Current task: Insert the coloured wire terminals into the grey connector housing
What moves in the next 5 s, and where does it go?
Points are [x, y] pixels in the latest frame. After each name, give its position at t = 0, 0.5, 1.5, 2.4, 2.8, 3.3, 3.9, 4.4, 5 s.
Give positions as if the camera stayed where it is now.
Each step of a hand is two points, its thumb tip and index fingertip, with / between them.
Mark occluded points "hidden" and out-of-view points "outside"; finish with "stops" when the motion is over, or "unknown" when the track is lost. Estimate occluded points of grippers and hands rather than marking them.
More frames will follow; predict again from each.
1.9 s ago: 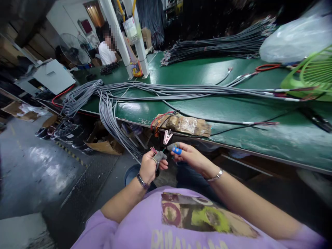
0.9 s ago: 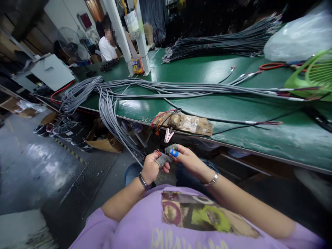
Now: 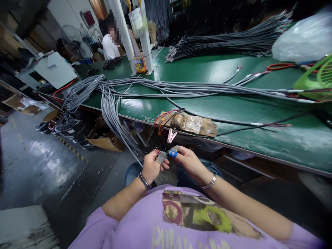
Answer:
grey cable with coloured wire ends: [161, 155] [158, 153] [158, 151] [162, 149] [159, 148] [161, 148] [162, 152] stops
left hand: [166, 153]/[165, 158] [162, 150]/[162, 154] [164, 149]/[164, 154] [168, 148]/[168, 152] [163, 146]/[165, 150] [166, 145]/[167, 149] [167, 150]/[167, 155] [166, 150]/[167, 154] [168, 156]/[167, 153]
right hand: [169, 152]/[172, 154] [171, 150]/[173, 155] [178, 136]/[173, 143] [179, 128]/[170, 136] [174, 132]/[170, 136] [174, 129]/[169, 134] [171, 148]/[173, 151] [170, 149]/[172, 150] [176, 134]/[171, 140]

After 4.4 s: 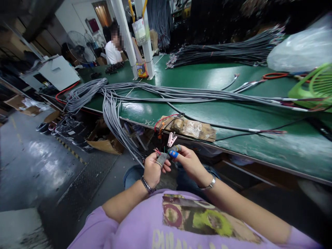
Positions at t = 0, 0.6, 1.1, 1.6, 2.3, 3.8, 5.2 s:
grey cable with coloured wire ends: [162, 156] [161, 156] [161, 150] [161, 152] [154, 131] hidden hidden
bunch of grey cables with coloured wire ends: [177, 93] [177, 93] [177, 93] [177, 93] [177, 93] [155, 114] [162, 92]
left hand: [167, 153]/[166, 158] [168, 159]/[167, 157] [166, 152]/[166, 149] [167, 154]/[166, 153] [161, 132]/[161, 130] [145, 116]/[147, 111] [159, 95]/[159, 92]
right hand: [170, 152]/[172, 153] [176, 138]/[171, 144] [176, 132]/[169, 138] [180, 133]/[171, 140] [218, 105]/[212, 113] [209, 114]/[206, 114] unknown

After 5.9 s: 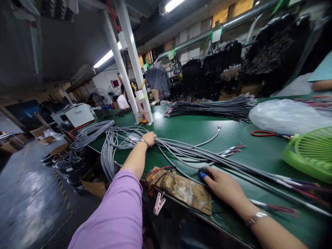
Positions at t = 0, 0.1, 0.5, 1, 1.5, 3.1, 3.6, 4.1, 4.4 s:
bunch of grey cables with coloured wire ends: [156, 141] [156, 141] [148, 159] [154, 141] [155, 148] [133, 138] outside [109, 232] [99, 241]
left hand: [153, 141]/[156, 139] [152, 141]/[156, 139] [142, 161]/[147, 156] [151, 144]/[154, 141] [152, 151]/[155, 146] [140, 144]/[139, 143] outside [119, 225]/[125, 217] [117, 241]/[120, 245]
right hand: [203, 174]/[205, 177] [203, 174]/[205, 177] [202, 174]/[204, 177] [202, 175]/[204, 179] [202, 175]/[204, 179] [202, 175]/[200, 174] [202, 175]/[198, 172] [197, 176]/[196, 173] outside/[135, 240]

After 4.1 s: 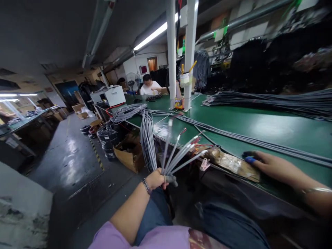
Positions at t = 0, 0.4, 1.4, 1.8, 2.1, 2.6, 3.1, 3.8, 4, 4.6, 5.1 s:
bunch of grey cables with coloured wire ends: [166, 172] [160, 176] [165, 185] [177, 192] [194, 196] [187, 188] [176, 182] [171, 174] [191, 184] [192, 186] [182, 178]
left hand: [169, 173]/[171, 171] [168, 181]/[168, 186] [152, 189]/[154, 189] [172, 200]/[174, 192] [203, 219]/[208, 197] [206, 195]/[212, 194] [185, 180]/[191, 190] [185, 175]/[189, 180] [202, 184]/[203, 190] [209, 196]/[201, 195] [196, 179]/[192, 183]
right hand: [248, 156]/[245, 155] [191, 186]/[187, 182] [169, 179]/[167, 177] [179, 195]/[182, 200] [183, 213]/[185, 210] [186, 203]/[181, 196] [193, 200]/[190, 195] [210, 191]/[213, 198] [206, 187]/[210, 192] [201, 184]/[202, 186] [202, 184]/[203, 189]

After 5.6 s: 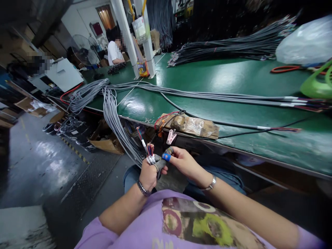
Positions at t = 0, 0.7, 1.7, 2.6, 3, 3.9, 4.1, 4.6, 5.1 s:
bunch of grey cables with coloured wire ends: [152, 160] [150, 160] [155, 147] [156, 148] [153, 152] [154, 147] [155, 146] [155, 150] [154, 150]
left hand: [168, 159]/[163, 163] [164, 159]/[162, 163] [167, 149]/[164, 152] [168, 152]/[164, 154] [168, 154]/[163, 159] [167, 149]/[163, 153] [167, 148]/[164, 152] [170, 152]/[164, 157] [168, 150]/[164, 155]
right hand: [162, 155]/[167, 158] [164, 156]/[169, 159] [177, 134]/[172, 141] [177, 129]/[170, 137] [174, 133]/[170, 137] [176, 130]/[168, 137] [174, 129]/[168, 135] [179, 129]/[169, 137] [179, 132]/[172, 139]

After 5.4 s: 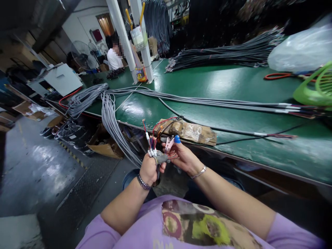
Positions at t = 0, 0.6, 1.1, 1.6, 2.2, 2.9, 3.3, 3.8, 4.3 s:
bunch of grey cables with coloured wire ends: [153, 154] [151, 159] [151, 155] [153, 155] [150, 160] [154, 159] [156, 165] [156, 166] [153, 164]
left hand: [167, 155]/[163, 159] [166, 160]/[162, 164] [165, 156]/[161, 160] [166, 156]/[162, 160] [164, 158]/[162, 164] [166, 157]/[165, 163] [171, 165]/[168, 170] [170, 165]/[168, 171] [166, 162]/[165, 166]
right hand: [174, 135]/[167, 143] [177, 136]/[169, 144] [174, 137]/[167, 143] [175, 136]/[168, 143] [175, 140]/[168, 145] [176, 137]/[168, 143] [169, 160]/[169, 163] [169, 163]/[167, 164] [168, 161]/[171, 164]

